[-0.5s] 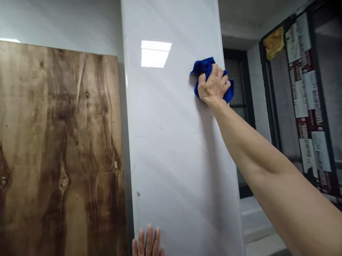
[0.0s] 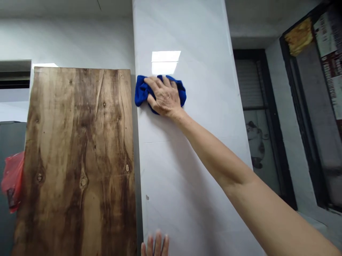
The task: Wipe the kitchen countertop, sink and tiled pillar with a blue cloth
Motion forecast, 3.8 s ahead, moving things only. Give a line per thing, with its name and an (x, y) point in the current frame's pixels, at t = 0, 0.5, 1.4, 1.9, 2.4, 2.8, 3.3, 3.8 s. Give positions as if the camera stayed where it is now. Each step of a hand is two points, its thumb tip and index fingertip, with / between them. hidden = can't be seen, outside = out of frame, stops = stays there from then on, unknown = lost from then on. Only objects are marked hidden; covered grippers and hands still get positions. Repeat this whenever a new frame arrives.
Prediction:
blue cloth: (160, 93) (154, 149) (157, 97) (201, 64) (236, 99) (253, 154) (246, 247) outside
right hand: (147, 95)/(145, 80) (145, 162)/(134, 150) (146, 102)/(141, 88) (189, 59)/(195, 51) (260, 97)/(242, 107) (249, 159)/(255, 142) outside/(225, 236) outside

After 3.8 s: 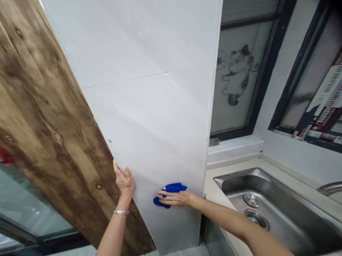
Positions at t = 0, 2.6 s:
blue cloth: (170, 195) (185, 194)
left hand: (126, 167)/(112, 161) outside
right hand: (170, 199)/(161, 201) (191, 199)/(180, 204)

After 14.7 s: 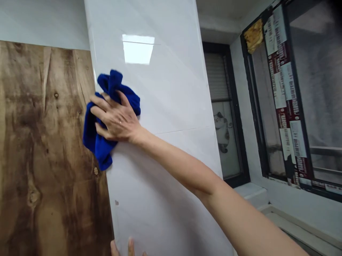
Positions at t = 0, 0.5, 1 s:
blue cloth: (110, 116) (150, 236) outside
right hand: (90, 119)/(97, 119) (147, 241)/(134, 251) outside

